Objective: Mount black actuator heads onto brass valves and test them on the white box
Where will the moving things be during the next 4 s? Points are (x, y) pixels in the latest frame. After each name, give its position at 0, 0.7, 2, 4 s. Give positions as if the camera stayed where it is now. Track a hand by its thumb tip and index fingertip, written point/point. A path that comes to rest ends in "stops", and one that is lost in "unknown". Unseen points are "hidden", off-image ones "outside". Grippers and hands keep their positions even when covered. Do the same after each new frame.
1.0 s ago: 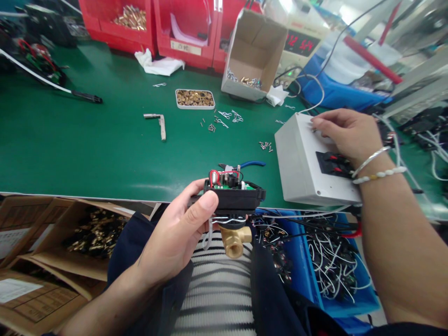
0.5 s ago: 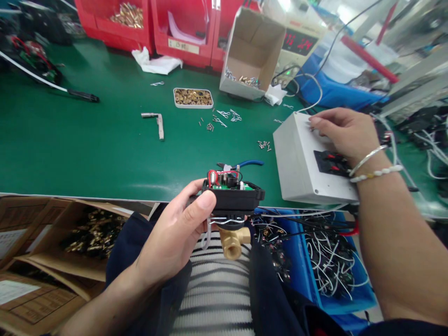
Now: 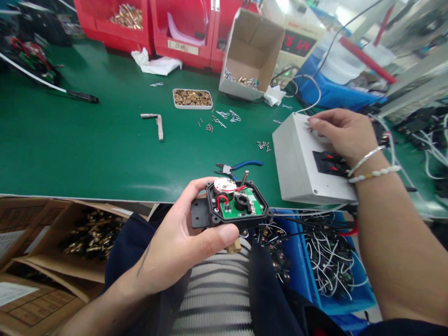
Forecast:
black actuator head on brass valve: (233, 207) (234, 206) (221, 202) (205, 196)
left hand: (242, 221)/(227, 186) (231, 199)/(229, 184) (210, 183)/(238, 198) (217, 218)/(192, 163)
right hand: (309, 124)/(307, 123) (308, 124)/(306, 123) (304, 126)/(304, 124) outside/(408, 121)

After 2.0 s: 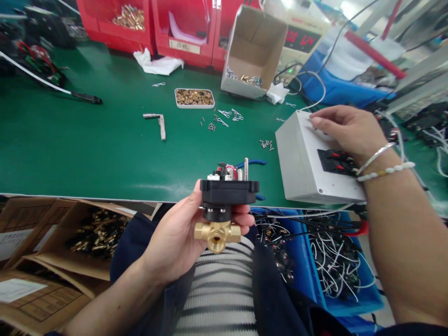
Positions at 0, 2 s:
black actuator head on brass valve: (224, 202) (208, 195)
left hand: (213, 182)/(241, 197) (220, 218)/(195, 162)
right hand: (308, 123)/(308, 122) outside/(420, 116)

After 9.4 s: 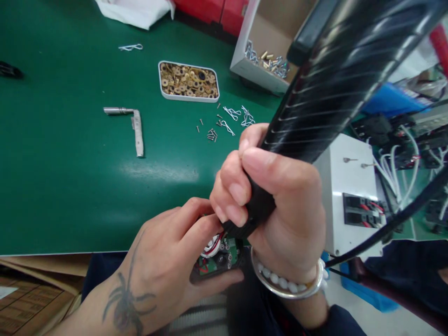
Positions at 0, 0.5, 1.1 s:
left hand: (245, 263)/(228, 227) (248, 268)/(226, 227) (225, 256)/(231, 229)
right hand: (231, 152)/(263, 176) (258, 129)/(284, 165) unknown

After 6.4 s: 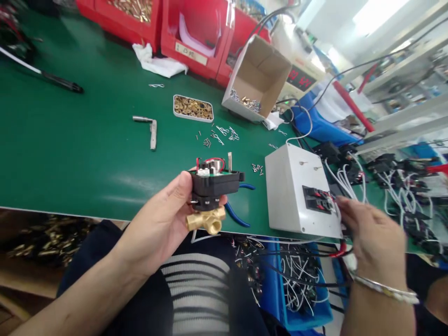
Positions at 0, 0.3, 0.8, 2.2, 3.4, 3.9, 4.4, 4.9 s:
black actuator head on brass valve: (211, 190) (213, 207) (184, 240) (189, 268) (228, 229) (225, 223) (219, 225) (220, 221)
left hand: (196, 167)/(214, 170) (190, 182)/(225, 196) (207, 217)/(227, 216) (211, 237)/(240, 236) (223, 217)/(223, 204) (217, 209)/(218, 191) (207, 209)/(236, 212) (198, 203)/(233, 207)

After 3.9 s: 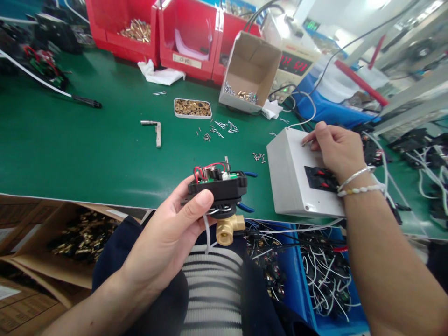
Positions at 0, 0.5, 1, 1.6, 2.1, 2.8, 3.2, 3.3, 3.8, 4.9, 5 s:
black actuator head on brass valve: (221, 198) (216, 200) (217, 198) (219, 200) (219, 201) (218, 197) (218, 197) (218, 197) (217, 195) (181, 217) (183, 218)
left hand: (211, 183)/(215, 173) (205, 188)/(229, 185) (198, 185)/(227, 182) (198, 187)/(227, 186) (200, 188)/(228, 188) (198, 185)/(224, 186) (198, 185)/(227, 187) (198, 185)/(227, 185) (196, 184)/(222, 178) (193, 192)/(216, 197) (191, 192)/(216, 197)
right hand: (312, 119)/(303, 142) (312, 118)/(304, 141) (310, 117)/(302, 138) (310, 127)/(302, 138) (301, 138)/(301, 140) (300, 138)/(302, 140) (301, 138)/(302, 139) (301, 137)/(302, 139) (300, 137)/(301, 139) (305, 134)/(299, 138) (306, 134)/(300, 138)

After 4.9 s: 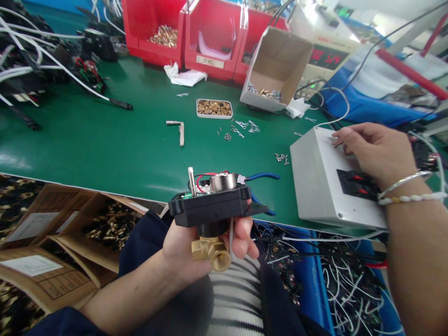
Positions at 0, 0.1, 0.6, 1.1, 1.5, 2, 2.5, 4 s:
black actuator head on brass valve: (211, 216) (213, 217) (218, 215) (248, 199) (248, 202) (252, 206) (253, 207) (207, 211)
left hand: (225, 192)/(245, 198) (223, 191)/(244, 198) (229, 192)/(252, 196) (241, 191)/(235, 167) (242, 188)/(245, 183) (244, 189)/(245, 187) (245, 190)/(247, 186) (226, 198)/(242, 193)
right hand: (338, 134)/(330, 138) (339, 134)/(331, 139) (340, 134)/(332, 139) (339, 132)/(332, 139) (337, 132)/(332, 139) (338, 132)/(332, 139) (340, 128)/(334, 143) (347, 124)/(333, 139)

